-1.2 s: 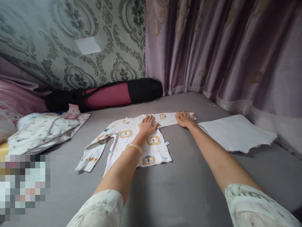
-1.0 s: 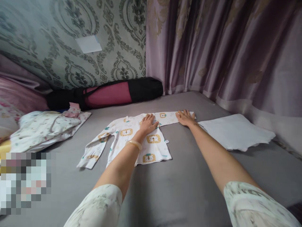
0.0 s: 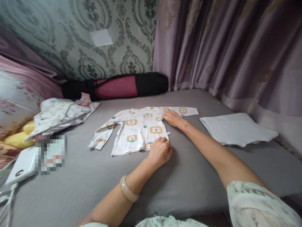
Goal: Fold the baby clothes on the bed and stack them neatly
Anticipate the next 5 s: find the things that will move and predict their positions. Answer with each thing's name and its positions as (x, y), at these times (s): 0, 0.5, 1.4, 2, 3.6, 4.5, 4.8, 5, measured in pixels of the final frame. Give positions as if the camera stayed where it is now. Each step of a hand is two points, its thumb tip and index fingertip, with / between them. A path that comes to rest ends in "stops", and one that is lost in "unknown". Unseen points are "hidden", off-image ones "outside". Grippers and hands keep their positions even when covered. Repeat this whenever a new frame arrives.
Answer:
left hand: (170, 147)/(169, 149) (173, 145)/(173, 147) (170, 155)/(172, 155) (117, 126)/(118, 129) unknown
right hand: (164, 118)/(163, 120) (165, 118)/(164, 119) (150, 126)/(150, 119) (125, 137)/(122, 132) (116, 147)/(117, 136) (124, 114)/(121, 113) (122, 115)/(121, 114) (119, 116)/(121, 113)

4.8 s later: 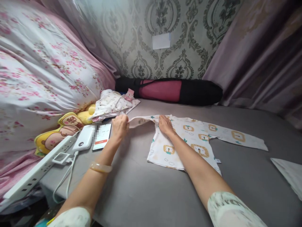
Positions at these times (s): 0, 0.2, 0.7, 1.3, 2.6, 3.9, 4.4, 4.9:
left hand: (128, 125)/(129, 124) (123, 123)/(126, 121) (123, 121)/(120, 121) (123, 114)/(123, 113) (152, 126)/(152, 128) (171, 136)/(168, 128) (174, 138)/(169, 128) (175, 139)/(169, 128)
right hand: (160, 120)/(158, 118) (157, 120)/(158, 117) (159, 119)/(158, 117) (154, 122)/(158, 116) (159, 114)/(158, 114) (171, 125)/(172, 120) (179, 126)/(182, 120) (186, 125)/(189, 120)

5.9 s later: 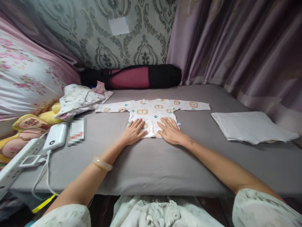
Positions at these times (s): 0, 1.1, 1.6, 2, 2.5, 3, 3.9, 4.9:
left hand: (146, 131)/(145, 122) (128, 134)/(124, 137) (145, 122)/(147, 117) (142, 122)/(142, 116) (142, 123)/(144, 117) (156, 116)/(156, 112) (159, 114)/(157, 109) (161, 108)/(161, 108)
right hand: (159, 131)/(157, 123) (179, 133)/(183, 136) (153, 120)/(153, 117) (146, 126)/(145, 118) (149, 146)/(142, 135) (161, 112)/(160, 108) (161, 103)/(163, 100) (200, 103)/(203, 103)

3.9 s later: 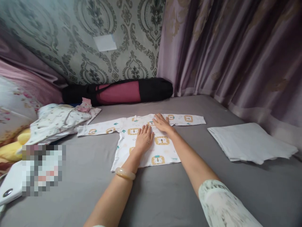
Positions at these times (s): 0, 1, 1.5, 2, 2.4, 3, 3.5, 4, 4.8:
left hand: (153, 133)/(150, 127) (155, 125)/(154, 125) (166, 123)/(165, 118) (169, 125)/(166, 118) (169, 125)/(165, 116) (167, 124)/(163, 115) (136, 114)/(140, 118) (140, 124)/(139, 117) (130, 124)/(131, 119)
right hand: (154, 119)/(156, 115) (194, 116)/(198, 116) (196, 119)/(199, 119) (191, 105)/(193, 106) (180, 97)/(180, 97) (166, 103)/(165, 102) (152, 109)/(147, 111) (178, 102)/(168, 103) (156, 121)/(157, 114)

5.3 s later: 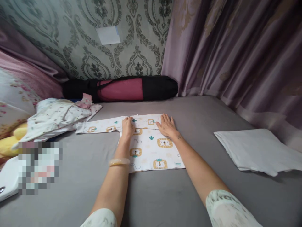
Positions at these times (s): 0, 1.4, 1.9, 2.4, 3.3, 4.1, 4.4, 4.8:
left hand: (130, 126)/(133, 119) (142, 122)/(136, 118) (141, 122)/(133, 118) (140, 123)/(132, 119) (129, 119)/(128, 116) (102, 120)/(100, 118) unknown
right hand: (157, 122)/(162, 115) (152, 122)/(157, 115) (154, 121)/(160, 115) (155, 120)/(160, 113) (140, 122)/(141, 117) (127, 125)/(130, 118) (127, 125)/(128, 119) unknown

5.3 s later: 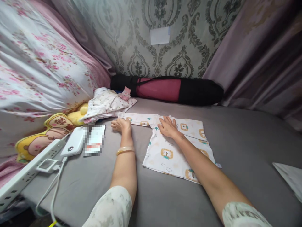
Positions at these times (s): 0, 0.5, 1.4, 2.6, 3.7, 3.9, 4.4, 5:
left hand: (127, 119)/(123, 120) (127, 107)/(128, 106) (148, 96)/(148, 99) (183, 131)/(186, 131) (162, 125)/(162, 121) (162, 125)/(161, 122) (166, 121)/(165, 118) (172, 124)/(171, 119)
right hand: (159, 124)/(159, 120) (153, 123)/(155, 120) (153, 123)/(156, 113) (189, 120)/(184, 120) (194, 125)/(194, 122) (196, 126)/(197, 121) (203, 128)/(202, 122) (174, 128)/(172, 121)

